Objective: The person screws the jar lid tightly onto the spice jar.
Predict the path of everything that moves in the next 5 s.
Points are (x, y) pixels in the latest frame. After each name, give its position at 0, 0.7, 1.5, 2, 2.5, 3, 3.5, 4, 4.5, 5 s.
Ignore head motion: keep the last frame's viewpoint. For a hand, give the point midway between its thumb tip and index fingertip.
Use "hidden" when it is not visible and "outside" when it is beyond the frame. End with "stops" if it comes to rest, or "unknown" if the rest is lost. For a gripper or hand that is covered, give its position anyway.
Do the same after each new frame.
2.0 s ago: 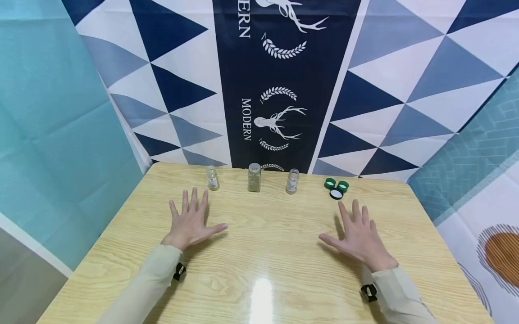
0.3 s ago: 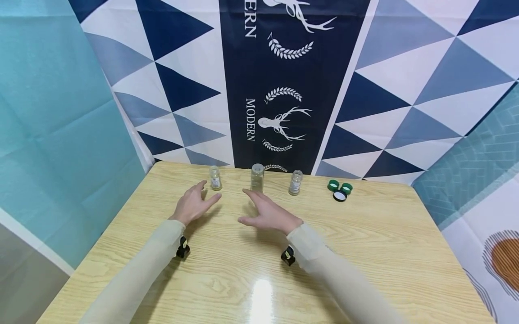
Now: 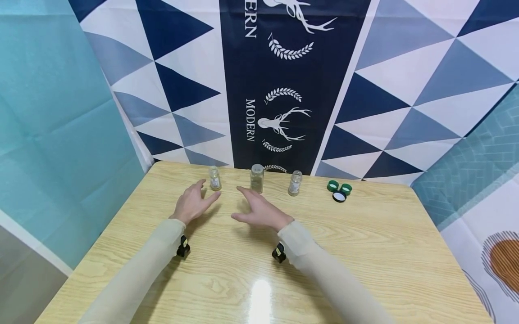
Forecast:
small glass spice jar with white label: (215, 178) (215, 178) (215, 178) (215, 179) (219, 186) (220, 189) (220, 191) (223, 198) (230, 201) (239, 206)
left hand: (220, 185) (218, 177) (223, 176) (225, 178) (227, 185) (229, 190) (228, 194) (231, 200) (238, 204) (248, 209)
right hand: (243, 200) (232, 190) (233, 186) (233, 187) (232, 189) (231, 196) (231, 198) (233, 205) (240, 210) (249, 217)

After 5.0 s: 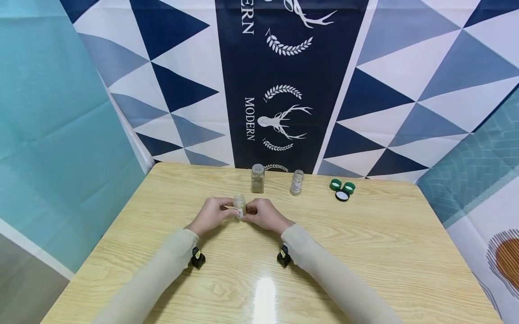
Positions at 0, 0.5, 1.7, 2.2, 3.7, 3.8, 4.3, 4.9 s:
small glass spice jar with white label: (239, 207) (253, 210) (275, 217) (278, 220) (284, 231) stops
left hand: (249, 209) (263, 211) (285, 220) (289, 222) (293, 232) stops
right hand: (250, 217) (263, 221) (285, 230) (289, 234) (293, 243) (294, 244) (294, 244) (309, 234)

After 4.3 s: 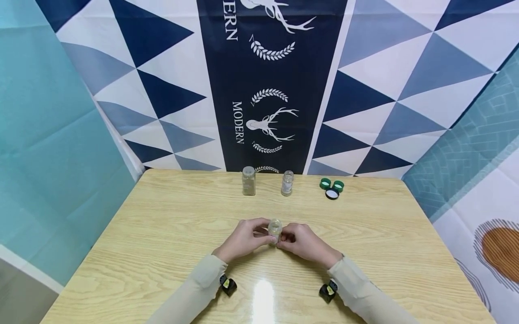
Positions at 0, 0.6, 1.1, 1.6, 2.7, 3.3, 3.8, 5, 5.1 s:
right hand: (286, 244) (300, 233) (331, 209) (351, 189) (355, 175) (349, 182) (348, 184) (352, 183) (352, 183)

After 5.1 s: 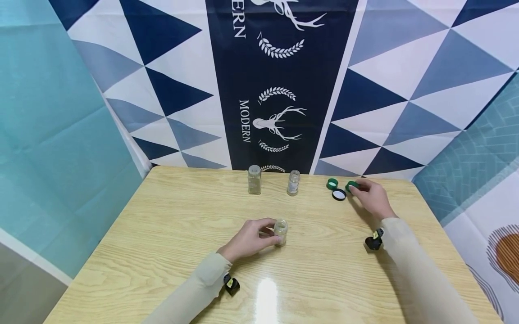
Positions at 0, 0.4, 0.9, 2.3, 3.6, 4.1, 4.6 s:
green jar lid: (352, 186) (352, 189) (351, 194) (340, 202) (321, 216) (315, 219) (309, 221)
right hand: (360, 184) (360, 187) (358, 191) (349, 199) (328, 215) (321, 219) (317, 222)

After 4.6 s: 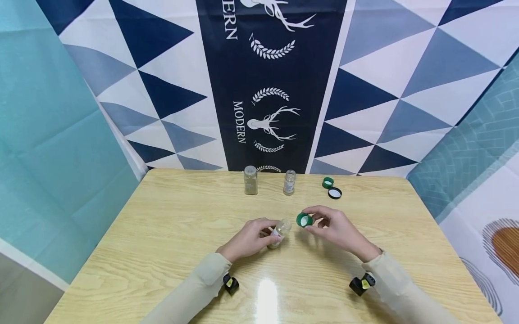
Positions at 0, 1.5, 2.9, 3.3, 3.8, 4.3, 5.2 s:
green jar lid: (304, 220) (293, 222) (291, 225) stops
right hand: (312, 221) (300, 221) stops

